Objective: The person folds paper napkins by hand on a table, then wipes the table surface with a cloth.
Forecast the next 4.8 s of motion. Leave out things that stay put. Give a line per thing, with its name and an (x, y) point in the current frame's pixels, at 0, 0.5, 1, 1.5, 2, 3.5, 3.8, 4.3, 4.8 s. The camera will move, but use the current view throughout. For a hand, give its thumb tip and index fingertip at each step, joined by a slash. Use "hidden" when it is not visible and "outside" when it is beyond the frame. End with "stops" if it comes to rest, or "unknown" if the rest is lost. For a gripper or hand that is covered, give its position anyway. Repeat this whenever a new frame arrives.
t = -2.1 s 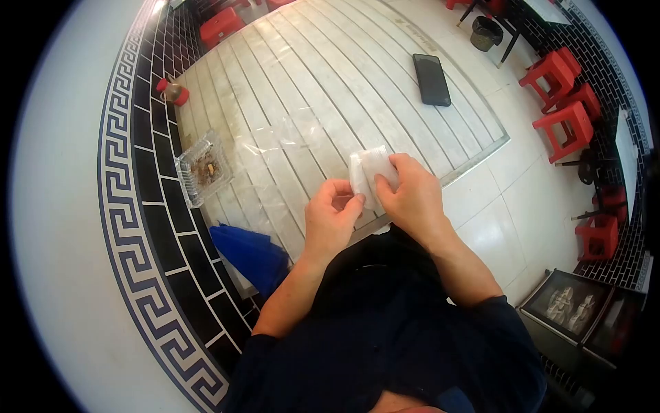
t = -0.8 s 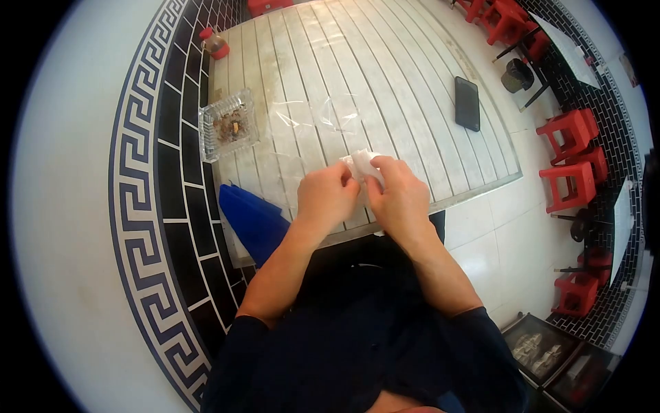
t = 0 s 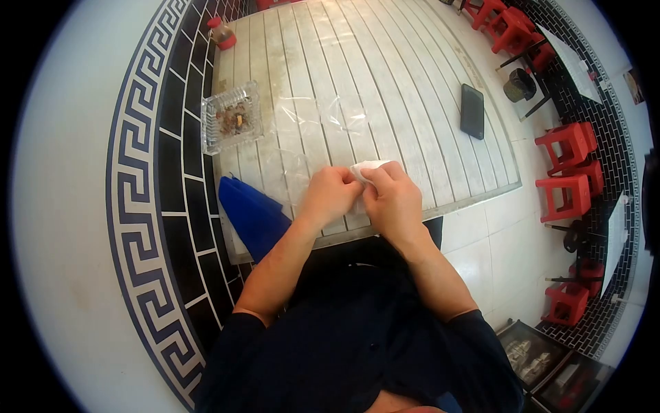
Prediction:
pack of white paper napkins: (363, 178) (360, 180) (366, 186) (372, 184) (371, 188) (364, 191) (362, 196) (359, 193) (366, 196)
left hand: (356, 183)/(352, 191) (353, 178)/(352, 185) (353, 179)/(353, 187) (358, 190)/(349, 191) (354, 204)/(341, 207) (342, 203)/(338, 210) (334, 189)/(329, 200) (345, 188)/(340, 183) (355, 204)/(345, 165)
right hand: (372, 184)/(364, 168) (371, 184)/(361, 176) (374, 213)/(368, 184) (371, 212)/(369, 193) (374, 215)/(375, 204) (363, 242)/(353, 214) (369, 236)/(356, 211) (363, 242)/(354, 215) (393, 183)/(401, 155)

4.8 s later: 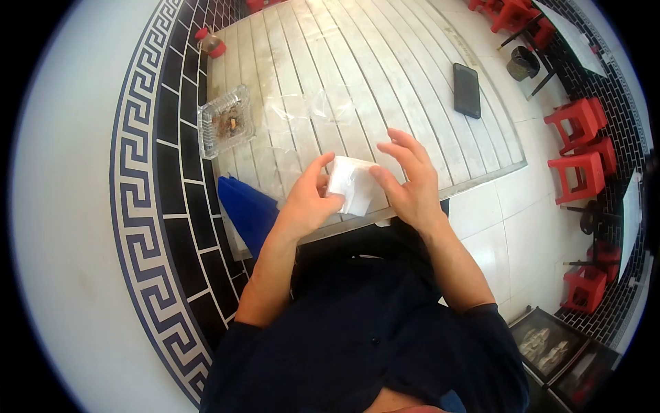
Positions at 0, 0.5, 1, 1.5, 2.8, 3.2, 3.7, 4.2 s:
pack of white paper napkins: (353, 185) (381, 168) (373, 167) (379, 169) (380, 167) (374, 170) (369, 180) (376, 176)
left hand: (343, 195)/(332, 157) (366, 181)/(350, 141) (360, 161)/(340, 131) (369, 177)/(353, 137) (372, 175)/(369, 143) (372, 167)/(364, 137) (362, 159)/(365, 144) (364, 165)/(356, 140)
right hand: (378, 170)/(383, 141) (394, 169)/(394, 147) (390, 172)/(395, 142) (385, 165)/(394, 133) (378, 164)/(385, 147) (386, 165)/(383, 153) (377, 171)/(376, 155) (386, 174)/(386, 153)

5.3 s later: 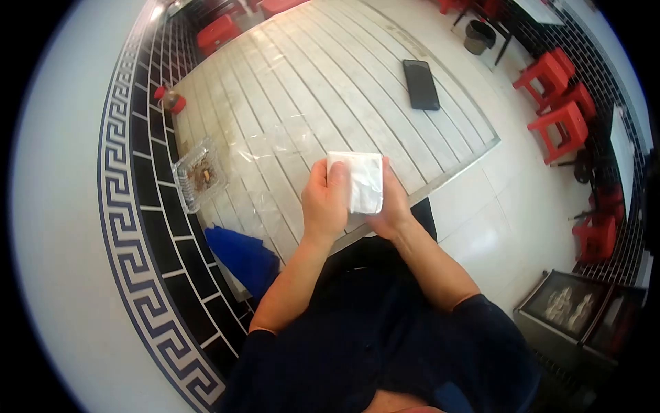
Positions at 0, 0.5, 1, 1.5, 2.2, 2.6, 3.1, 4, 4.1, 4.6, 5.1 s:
left hand: (337, 163)/(340, 164) (358, 186)/(351, 183) (368, 196)/(361, 191) (363, 193)/(359, 190) (340, 180)/(343, 171) (348, 187)/(342, 180) (361, 193)/(358, 192) (360, 195)/(359, 192) (356, 193)/(355, 191) (327, 193)/(329, 191) (346, 181)/(337, 178)
right hand: (387, 157)/(351, 158) (394, 157)/(353, 156) (391, 159)/(354, 163) (391, 159)/(354, 162) (406, 157)/(364, 161) (389, 171)/(358, 168) (390, 173)/(359, 166) (383, 174)/(365, 167) (386, 172)/(366, 166) (397, 169)/(368, 164) (374, 187)/(368, 167)

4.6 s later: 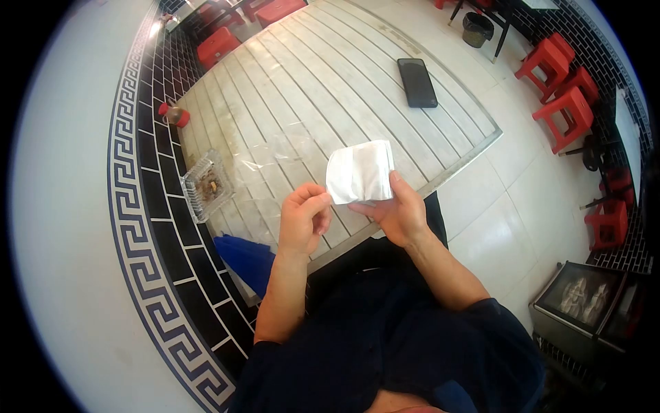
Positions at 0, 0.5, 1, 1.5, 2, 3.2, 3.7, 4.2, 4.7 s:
pack of white paper napkins: (360, 172) (362, 181) (358, 184) (350, 183) (349, 186) (346, 187) (343, 185) (345, 186) (351, 188)
left hand: (326, 197)/(329, 196) (344, 184)/(336, 182) (350, 189)/(344, 171) (349, 196)/(334, 174) (356, 208)/(347, 184) (354, 209)/(344, 184) (358, 206)/(340, 183) (357, 206)/(346, 184) (356, 202)/(335, 171)
right hand: (394, 169)/(366, 166) (372, 189)/(366, 169) (376, 186)/(363, 172) (377, 183)/(362, 177) (373, 185)/(355, 189) (367, 184)/(352, 190) (362, 188)/(345, 196) (365, 186)/(348, 192) (360, 192)/(355, 188)

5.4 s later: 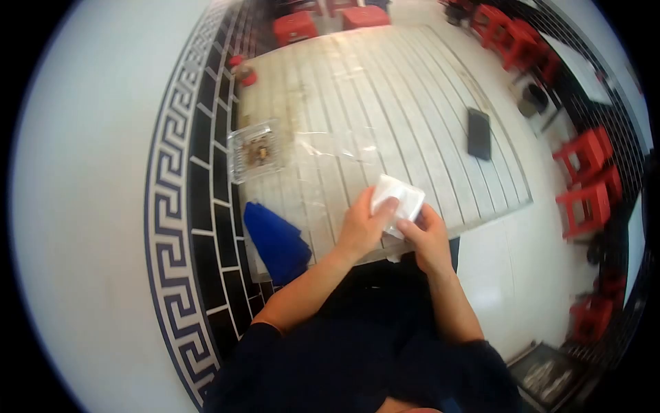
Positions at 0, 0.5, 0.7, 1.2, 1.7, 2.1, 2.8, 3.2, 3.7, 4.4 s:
pack of white paper napkins: (397, 203) (390, 224) (394, 202) (294, 91) (251, 111) (244, 113) stops
clear plastic wrapper: (336, 144) (336, 144) (336, 144) (336, 144) (336, 144) (336, 144) (324, 180) (443, 215) (498, 212) (425, 163)
left hand: (391, 200)/(386, 190) (379, 210)/(375, 197) (364, 207)/(359, 194) (320, 207)/(302, 192) (314, 204)/(305, 191) (309, 201)/(306, 196) (323, 196)/(321, 189) (451, 221)/(458, 211) (476, 225)/(487, 204) (471, 229)/(470, 198)
right hand: (401, 221)/(402, 202) (398, 206)/(391, 197) (400, 181)/(395, 173) (287, 75)/(294, 77) (254, 107)/(256, 93) (346, 126)/(322, 107) (345, 164)/(350, 141) (461, 230)/(462, 213) (513, 223)/(513, 221) (438, 160)/(438, 159)

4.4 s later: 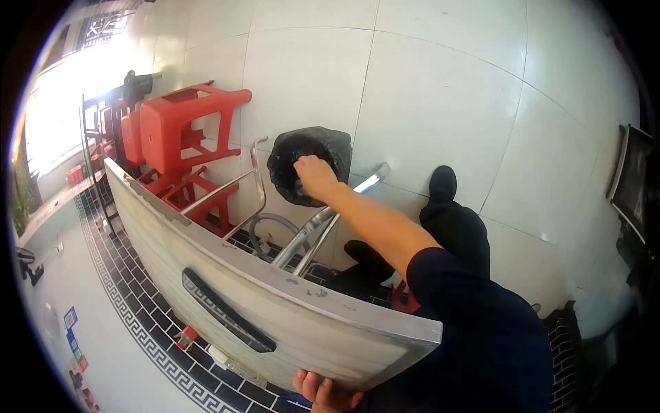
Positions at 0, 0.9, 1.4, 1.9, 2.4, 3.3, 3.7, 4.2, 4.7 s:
black smartphone: (227, 312) (215, 308) (263, 331) (277, 355) (286, 344) (290, 350) outside outside (510, 397)
blue cloth: (296, 399) (296, 399) (296, 399) (294, 406) (295, 406) (190, 331) (241, 383) (306, 409) (185, 325)
left hand: (362, 391)/(326, 375) (349, 406)/(317, 408) (301, 395)/(283, 394) (306, 392)/(290, 390) (302, 410)/(290, 408) (193, 329)/(189, 327) (267, 367)/(247, 362) (324, 410)/(305, 409) (184, 319)/(177, 310)
right hand: (301, 177)/(300, 173) (236, 364)/(192, 348) (293, 380)/(254, 379) (315, 392)/(280, 399) (317, 390)/(281, 393) (307, 398)/(274, 397) outside outside outside

